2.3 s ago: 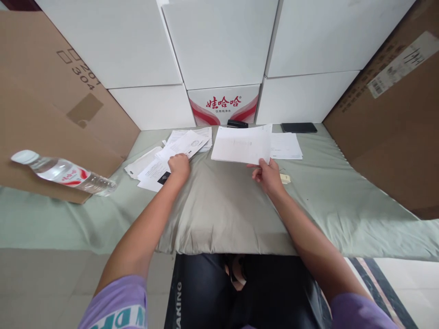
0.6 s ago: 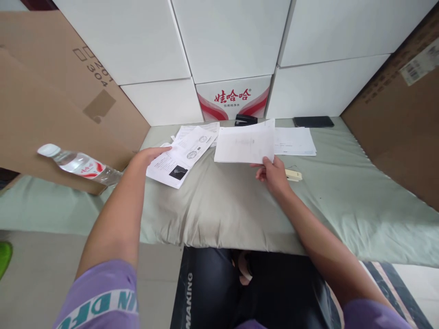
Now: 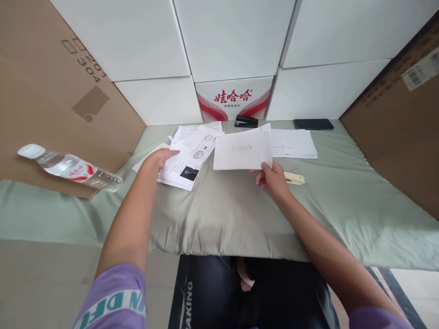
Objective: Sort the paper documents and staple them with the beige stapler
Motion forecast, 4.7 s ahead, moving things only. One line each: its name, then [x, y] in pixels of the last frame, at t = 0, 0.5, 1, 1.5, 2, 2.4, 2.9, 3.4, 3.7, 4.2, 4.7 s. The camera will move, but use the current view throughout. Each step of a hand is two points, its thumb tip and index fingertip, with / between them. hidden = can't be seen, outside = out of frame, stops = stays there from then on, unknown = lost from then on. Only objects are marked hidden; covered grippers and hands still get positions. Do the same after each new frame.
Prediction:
plain white paper sheets: [243, 149] [235, 140] [199, 134] stops
stack of stamped documents: hidden [149, 124] [163, 127] [231, 153] [225, 116] [214, 124] [235, 124] [227, 135] [222, 129] [227, 159] [231, 155]
right hand: [260, 161]/[260, 163] [254, 153]/[257, 152] [217, 135]/[221, 135] [232, 144]/[236, 144] [247, 131]/[241, 126] [248, 144]/[244, 143] [252, 128]/[242, 129] [241, 148]/[235, 144] [243, 139]/[238, 131] [245, 162]/[242, 155] [244, 162]/[242, 160]

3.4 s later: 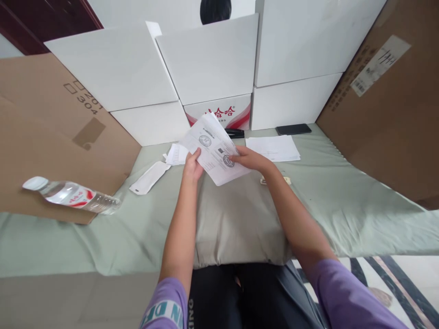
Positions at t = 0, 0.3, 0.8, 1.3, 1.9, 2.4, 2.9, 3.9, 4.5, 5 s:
stack of stamped documents: [214, 149] [209, 144] [217, 170] [220, 166] [207, 157] [197, 141] [174, 153] hidden [196, 149] [196, 148]
left hand: [202, 146]/[198, 137] [194, 143]/[198, 139] [203, 171]/[201, 166] [206, 171]/[204, 173] [196, 164]/[195, 165] [173, 160]/[182, 157] [176, 161]/[173, 159] [181, 164]/[179, 165] stops
right hand: [228, 159]/[223, 156] [228, 151]/[225, 144] [233, 170]/[231, 165] [234, 171]/[233, 169] [230, 162]/[231, 163] [210, 151]/[208, 149] [200, 157]/[197, 156] unknown

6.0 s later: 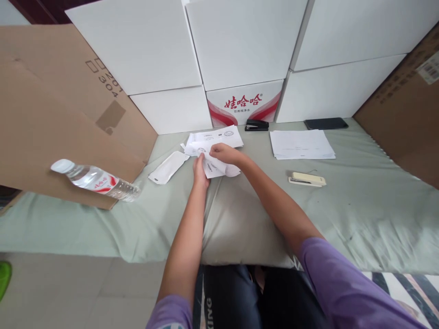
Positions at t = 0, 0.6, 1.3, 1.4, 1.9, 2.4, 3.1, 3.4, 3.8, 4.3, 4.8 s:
thin set of stamped invoices: [216, 163] [215, 166] [249, 150] [250, 162] [252, 167] [253, 165] [251, 164] [251, 164] [249, 166] [250, 171] [258, 186]
left hand: [203, 153]/[205, 153] [203, 152]/[204, 153] [231, 160]/[230, 150] [229, 164]/[225, 153] [238, 169]/[236, 162] [239, 168]/[237, 162] [235, 166]/[233, 161] [235, 166]/[233, 161] [234, 165]/[231, 161] [235, 170]/[233, 169] [240, 175]/[241, 176]
right hand: [211, 152]/[215, 156] [213, 159]/[210, 157] [275, 164]/[268, 163] [276, 164]/[269, 166] [274, 173]/[267, 169] [276, 172]/[269, 171] [276, 170]/[267, 164] [275, 169]/[267, 163] [272, 171]/[264, 164] [285, 160]/[289, 147] [303, 151]/[305, 154]

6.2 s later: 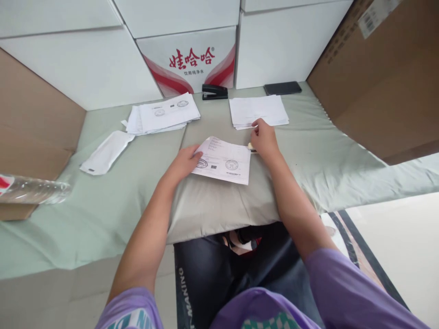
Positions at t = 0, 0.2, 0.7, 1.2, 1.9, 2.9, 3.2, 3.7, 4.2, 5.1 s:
thin set of stamped invoices: [222, 160] [222, 162] [223, 163] [223, 163] [223, 163] [218, 159] [214, 149] [208, 136] [206, 132] [201, 128]
left hand: [202, 153]/[205, 151] [202, 153]/[205, 151] [203, 153]/[206, 153] [203, 153]/[206, 154] [203, 153]/[206, 154] [196, 150]/[200, 150] [191, 144]/[194, 143] [184, 138]/[185, 133] stops
right hand: [253, 133]/[250, 128] [252, 134]/[249, 129] [252, 133]/[249, 127] [249, 135]/[243, 129] [251, 139]/[244, 136] [256, 130]/[251, 133] [254, 131]/[248, 133] [240, 135]/[241, 143] [237, 138]/[239, 144] [230, 143]/[228, 134]

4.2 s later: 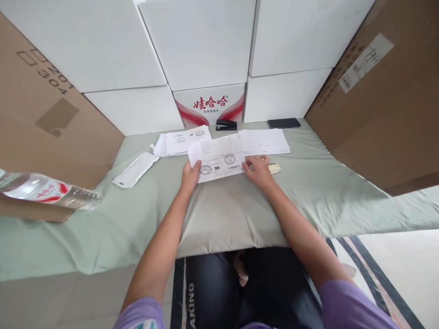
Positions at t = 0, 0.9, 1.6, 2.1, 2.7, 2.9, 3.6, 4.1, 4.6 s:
thin set of stamped invoices: [217, 157] [214, 154] [223, 156] [242, 147] [265, 136] [265, 139] stops
left hand: [200, 160]/[199, 158] [199, 160]/[199, 158] [194, 157]/[193, 158] [211, 166]/[210, 167] [212, 166]/[211, 170] [212, 166]/[211, 170] [211, 166]/[211, 169] [208, 166]/[210, 170] [206, 165]/[207, 169]
right hand: [243, 164]/[245, 168] [237, 167]/[236, 160] [233, 165]/[233, 169] [260, 148]/[260, 155] [259, 147]/[257, 149] [257, 148]/[257, 150] [243, 148]/[239, 143] [275, 108]/[247, 96] [267, 112]/[248, 104]

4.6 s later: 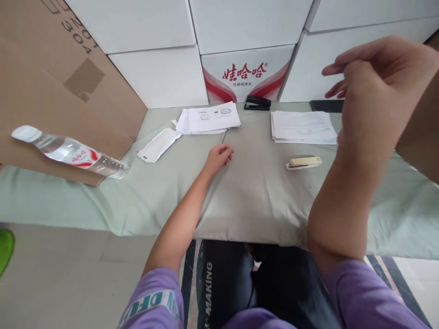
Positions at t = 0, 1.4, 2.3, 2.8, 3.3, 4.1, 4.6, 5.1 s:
stack of stamped documents: [213, 117] [217, 116] [248, 135] [251, 146] [252, 145] [256, 148] [251, 151] [254, 168]
left hand: [232, 149]/[232, 154] [218, 123]/[215, 129] [216, 119]/[213, 106] [228, 147]/[223, 139] [230, 143]/[228, 138] [239, 146]/[235, 141] [231, 147]/[230, 144] [243, 160]/[239, 160]
right hand: [356, 77]/[329, 61] [356, 76]/[337, 66] [282, 154]/[269, 145] [286, 151]/[277, 152] [278, 150]/[273, 145] [271, 152]/[267, 146] [288, 144]/[284, 135] [299, 148]/[296, 144]

